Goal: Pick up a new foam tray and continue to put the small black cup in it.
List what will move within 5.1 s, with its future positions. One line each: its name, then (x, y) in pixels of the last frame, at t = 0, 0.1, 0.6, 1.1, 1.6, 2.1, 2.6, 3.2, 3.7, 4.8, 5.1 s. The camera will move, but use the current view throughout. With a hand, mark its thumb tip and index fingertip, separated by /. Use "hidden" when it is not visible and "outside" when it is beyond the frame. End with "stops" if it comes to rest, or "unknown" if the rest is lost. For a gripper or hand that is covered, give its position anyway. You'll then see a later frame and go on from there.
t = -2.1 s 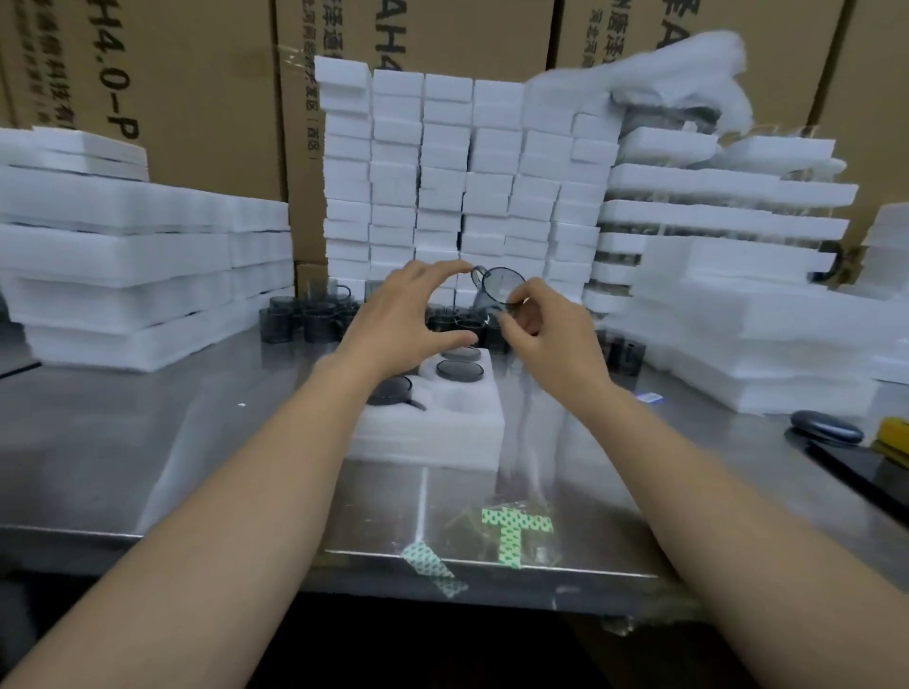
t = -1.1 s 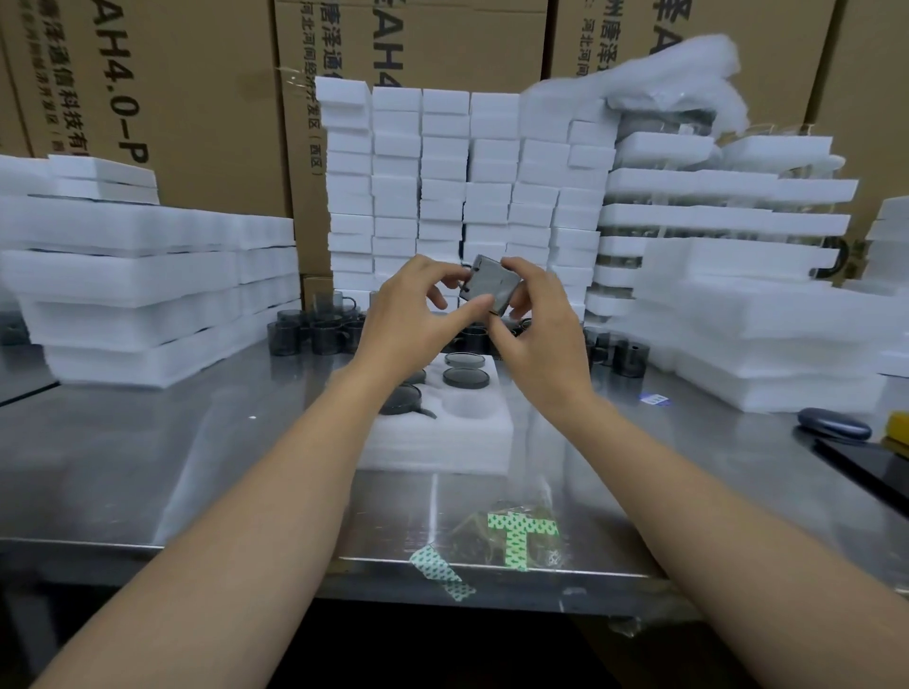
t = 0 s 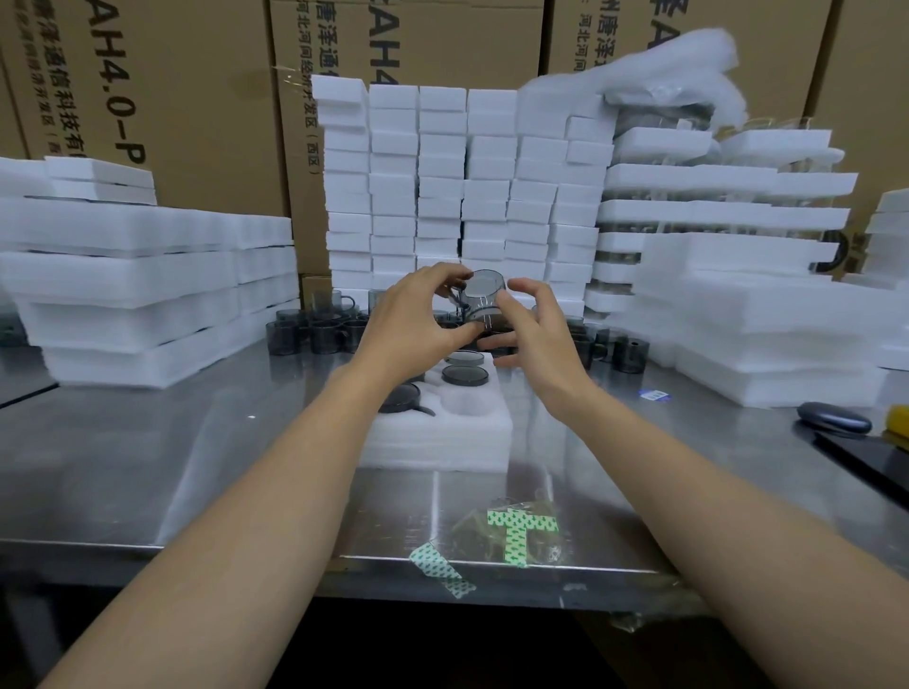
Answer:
small black glass cup: (483, 297) (489, 303) (493, 306) (481, 307) (469, 299) (487, 299) (476, 341) (459, 368) (464, 387) hidden hidden
left hand: (480, 326)/(470, 277) (488, 322)/(471, 269) (485, 300)/(475, 287) (485, 323)/(486, 293) (464, 324)/(458, 284) (483, 322)/(473, 279) (495, 329)/(466, 326) (454, 274)/(446, 307) (431, 270)/(433, 297) (392, 325)/(392, 338) (385, 331)/(392, 344)
right hand: (499, 292)/(505, 283) (510, 287)/(508, 289) (517, 287)/(494, 308) (503, 289)/(497, 315) (484, 298)/(485, 312) (520, 287)/(517, 295) (485, 300)/(473, 348) (460, 340)/(458, 355) (482, 399)/(492, 377) (381, 395)/(383, 372) (360, 400)/(373, 394)

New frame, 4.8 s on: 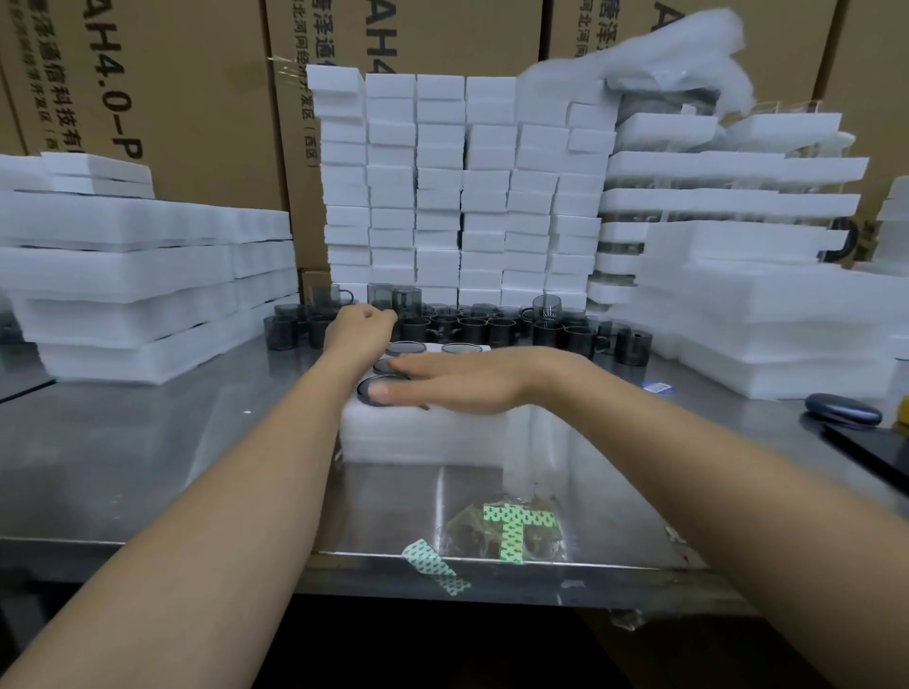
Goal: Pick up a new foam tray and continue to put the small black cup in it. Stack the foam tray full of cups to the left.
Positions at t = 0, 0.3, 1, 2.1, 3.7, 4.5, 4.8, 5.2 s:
white foam tray full of cups: (425, 415) (425, 415) (478, 406) hidden (218, 222) stops
left hand: (389, 318)/(389, 331) (382, 323)/(390, 337) (454, 341)/(413, 332) unknown
right hand: (375, 388)/(378, 365) (353, 393)/(369, 387) (482, 360)/(507, 361) unknown

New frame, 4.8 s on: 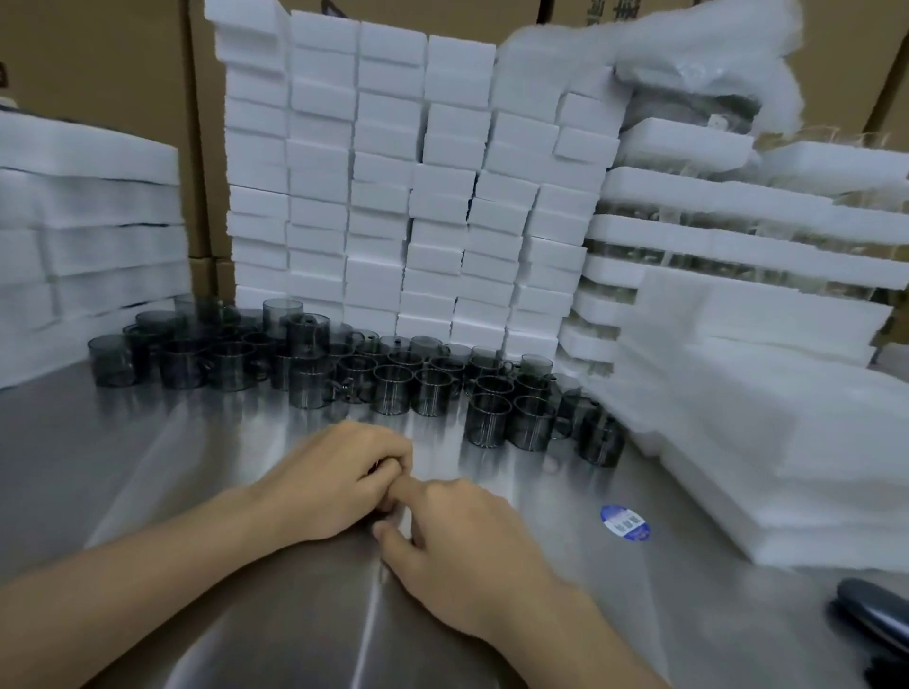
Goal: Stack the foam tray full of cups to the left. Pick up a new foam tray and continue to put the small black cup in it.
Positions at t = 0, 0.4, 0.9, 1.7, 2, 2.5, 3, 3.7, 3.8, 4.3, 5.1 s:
white foam tray: (756, 315) (756, 315) (756, 315) (457, 336) (363, 480) (389, 494) (377, 497) stops
small black glass cup: hidden hidden hidden hidden hidden hidden hidden hidden (490, 375) (492, 333) (410, 361)
left hand: (388, 464)/(390, 487) (401, 464)/(407, 485) (416, 480)/(437, 478) (381, 444)/(387, 447) (282, 378)/(296, 381) (264, 346)/(306, 365) (245, 383)/(267, 384) (466, 379)/(506, 383) (471, 381)/(494, 384) (478, 321)/(484, 326) (373, 342)/(434, 382)
right hand: (375, 520)/(385, 510) (373, 513)/(383, 502) (571, 362)/(573, 340) (368, 420)/(367, 374) (375, 436)/(390, 401) (505, 413)/(486, 482) (500, 489)/(502, 524) (489, 493)/(488, 499) (488, 494)/(490, 501) (493, 489)/(487, 495) (409, 446)/(446, 354)

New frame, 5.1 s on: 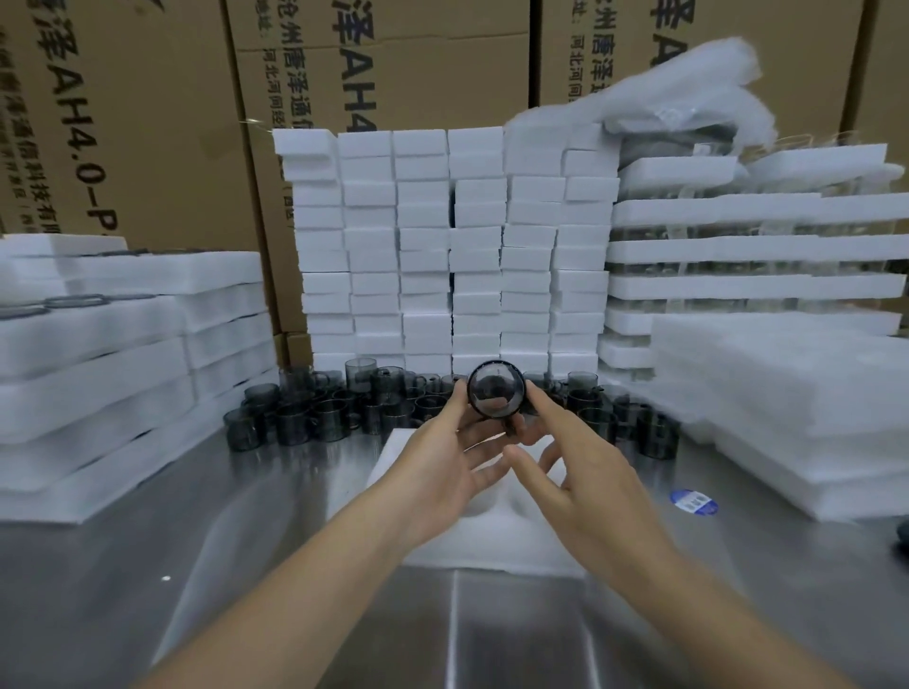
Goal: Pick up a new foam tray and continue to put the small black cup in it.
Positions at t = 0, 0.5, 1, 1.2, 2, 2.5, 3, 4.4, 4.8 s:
white foam tray: (469, 511) (469, 511) (469, 511) (469, 511) (469, 511) (469, 511) (469, 511) (493, 532) (500, 542)
small black glass cup: (496, 389) (500, 388) (526, 413) (531, 411) (519, 402) (518, 402) (523, 401) (567, 414) (547, 422)
left hand: (463, 380)/(515, 403) (468, 378)/(510, 411) (534, 407)/(507, 386) (544, 440)/(517, 381) (497, 381)/(510, 390) (489, 369)/(518, 390) (496, 372)/(516, 387) (440, 459)/(433, 474) (484, 450)/(478, 418)
right hand: (510, 452)/(523, 379) (510, 451)/(524, 390) (521, 450)/(543, 377) (533, 452)/(542, 381) (517, 442)/(537, 376) (544, 393)/(540, 390) (539, 395)/(540, 394) (557, 411)/(559, 414) (533, 424)/(547, 393)

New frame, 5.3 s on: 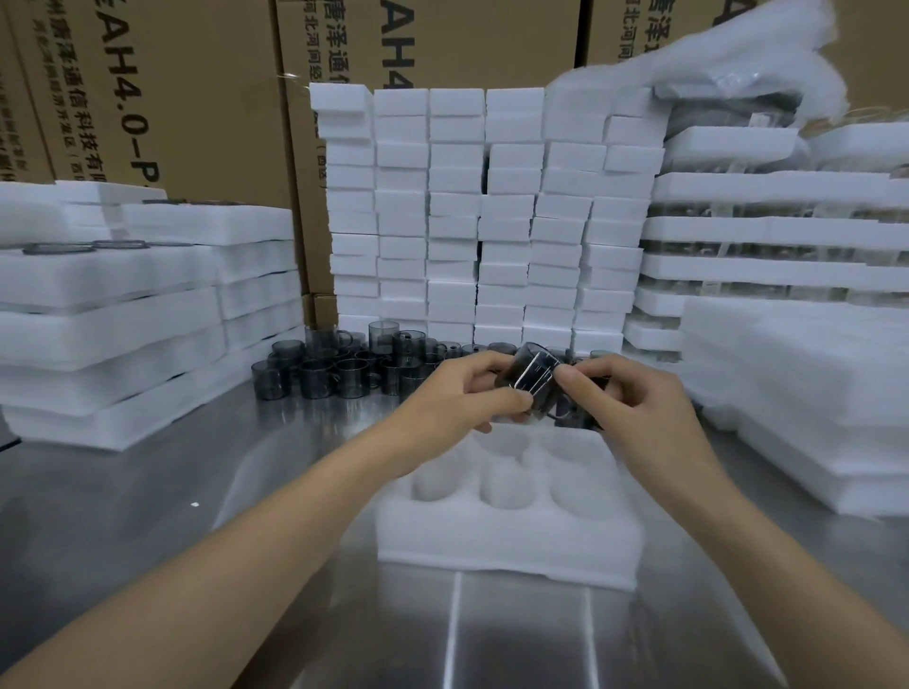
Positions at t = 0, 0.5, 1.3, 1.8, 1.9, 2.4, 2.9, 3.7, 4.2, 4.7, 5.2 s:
small black glass cup: (534, 378) (588, 391) (577, 434) (574, 436) (575, 435) (575, 447) stops
small black glass cup: (411, 345) (411, 345) (411, 345) (411, 345) (411, 345) (411, 345) (411, 345) (411, 345) (411, 345) (411, 342) (431, 329)
left hand: (523, 395)/(531, 375) (515, 409)/(512, 373) (514, 438)/(513, 427) (513, 438)/(511, 425) (513, 438)/(511, 425) (514, 438)/(512, 425) (515, 438)/(513, 424) (511, 437)/(511, 428) (512, 438)/(512, 429) (415, 345)/(407, 334) (441, 330)/(440, 322)
right hand: (565, 367)/(561, 373) (578, 381)/(593, 385) (550, 446)/(570, 428) (547, 451)/(558, 421) (551, 451)/(557, 421) (557, 410)/(560, 364) (551, 404)/(566, 331) (548, 443)/(537, 421) (577, 407)/(553, 433) (578, 416)/(571, 447) (577, 415)/(565, 454)

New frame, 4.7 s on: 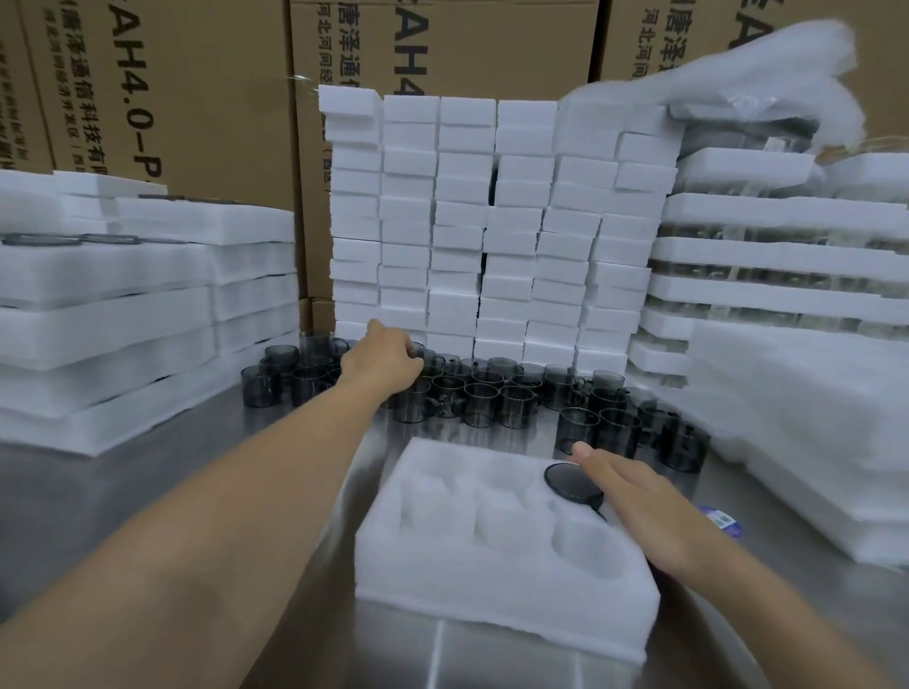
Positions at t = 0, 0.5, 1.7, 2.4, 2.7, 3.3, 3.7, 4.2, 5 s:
small black glass cup: (409, 354) (431, 342) (485, 294) (580, 377) (582, 373) (579, 387) (579, 390) (563, 396) (586, 489)
left hand: (413, 358)/(405, 345) (441, 343)/(441, 334) (470, 285)/(502, 318) (570, 372)/(570, 369) (558, 357)/(572, 358) (561, 354)/(576, 372) (572, 359)/(582, 374) (560, 353)/(555, 395) (613, 439)/(564, 485)
right hand: (583, 444)/(573, 475) (582, 443)/(567, 483) (575, 448)/(565, 481) (562, 416)/(604, 384) (610, 376)/(573, 409) (605, 381)/(566, 400) (606, 380)/(558, 413) (562, 408)/(570, 398) (631, 388)/(584, 443)

